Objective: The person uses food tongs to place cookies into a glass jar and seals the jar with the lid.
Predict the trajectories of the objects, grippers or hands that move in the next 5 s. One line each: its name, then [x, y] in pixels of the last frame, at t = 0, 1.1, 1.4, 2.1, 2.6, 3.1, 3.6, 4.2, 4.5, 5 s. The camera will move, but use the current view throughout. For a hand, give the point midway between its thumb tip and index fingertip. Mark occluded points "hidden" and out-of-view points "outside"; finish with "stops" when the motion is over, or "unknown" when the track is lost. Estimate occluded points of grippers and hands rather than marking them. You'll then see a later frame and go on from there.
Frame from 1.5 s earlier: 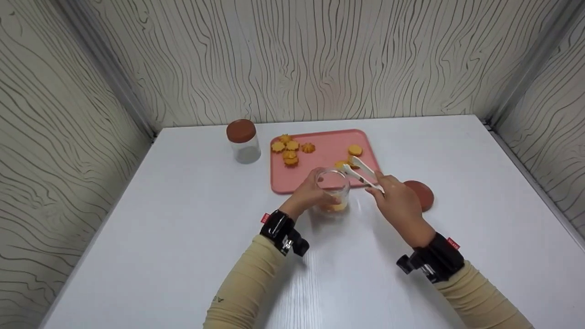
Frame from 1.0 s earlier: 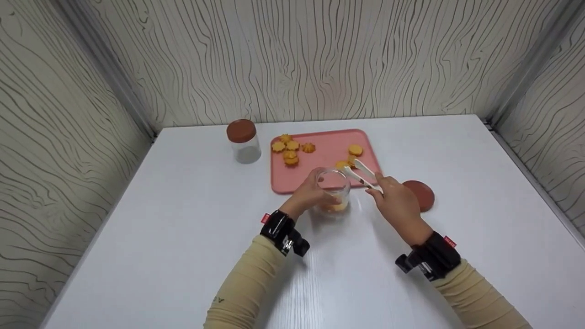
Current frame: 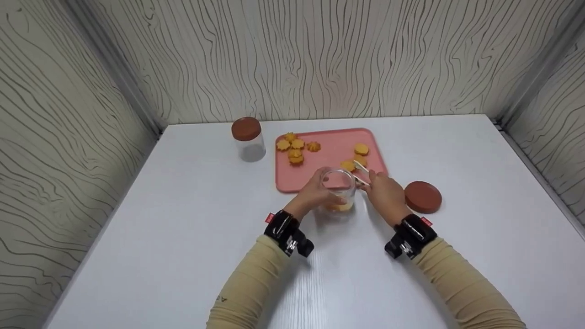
white food tongs: [364, 176] [361, 172] [362, 172] [375, 175] [370, 177] [367, 183] [381, 173] [373, 169] stops
round yellow cookie: [347, 166] [350, 162] [351, 160] [359, 158] [350, 160] hidden hidden hidden hidden hidden
right hand: [373, 188] [376, 186] [379, 187] [387, 189] [383, 193] [380, 197] [396, 187] [387, 185] stops

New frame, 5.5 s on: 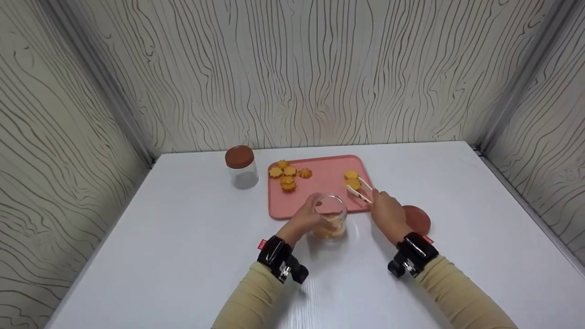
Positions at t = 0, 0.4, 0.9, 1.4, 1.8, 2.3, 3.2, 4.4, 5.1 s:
white food tongs: [365, 194] [369, 194] [369, 198] [365, 204] [355, 209] [367, 200] [367, 190] [359, 183] [361, 183]
round yellow cookie: [354, 184] [354, 182] [354, 185] [346, 190] [335, 200] hidden hidden hidden hidden
right hand: [380, 207] [382, 208] [383, 213] [379, 219] [370, 224] [381, 215] [380, 202] [374, 198] [373, 200]

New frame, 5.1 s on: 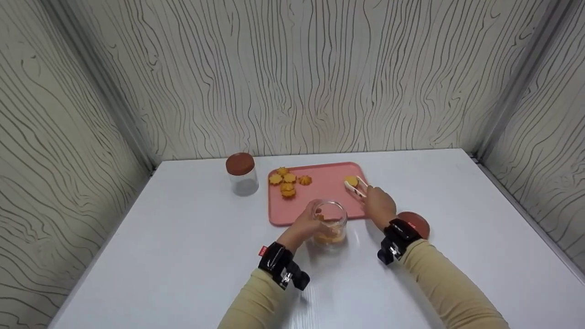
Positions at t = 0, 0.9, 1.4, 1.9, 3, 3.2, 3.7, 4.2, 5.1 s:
white food tongs: [360, 190] [368, 199] [356, 210] [350, 214] [352, 212] [354, 211] [367, 208] [363, 208] [360, 210]
round yellow cookie: [351, 182] [351, 185] [337, 198] [332, 201] hidden hidden hidden hidden hidden
right hand: [373, 207] [381, 213] [369, 225] [364, 228] [367, 227] [369, 227] [381, 222] [376, 222] [369, 222]

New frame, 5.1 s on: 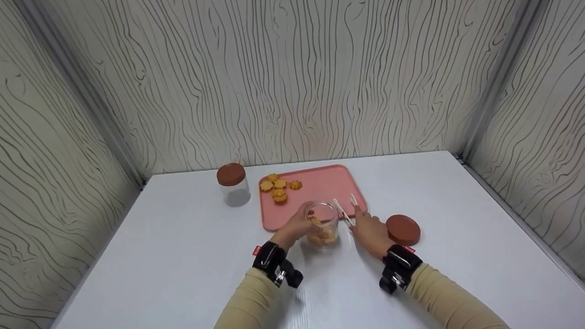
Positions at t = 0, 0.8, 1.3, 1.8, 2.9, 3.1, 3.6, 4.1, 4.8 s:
white food tongs: [350, 214] [358, 231] stops
brown round jar lid: [403, 229] [403, 229] [401, 229] [399, 218] [385, 214] [382, 214] [377, 215] [371, 217] [361, 219]
right hand: [360, 225] [394, 228] [399, 234] [396, 222] [384, 218] [381, 219] [377, 220] [370, 222] [360, 223]

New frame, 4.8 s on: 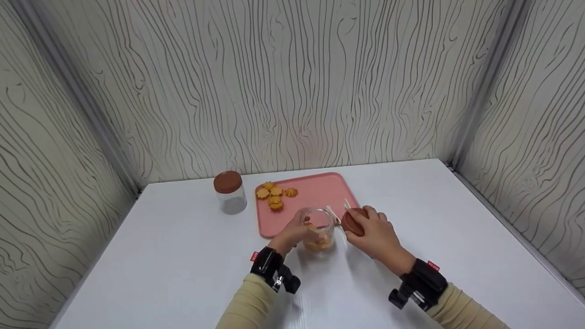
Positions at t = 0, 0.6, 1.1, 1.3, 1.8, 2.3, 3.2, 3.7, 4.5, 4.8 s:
brown round jar lid: [356, 222] [345, 223] [339, 223] [333, 221] [324, 218] [320, 215] [313, 216] stops
right hand: [355, 228] [344, 230] [338, 231] [332, 230] [323, 228] [319, 224] [311, 223] [315, 223] [314, 223] [309, 226]

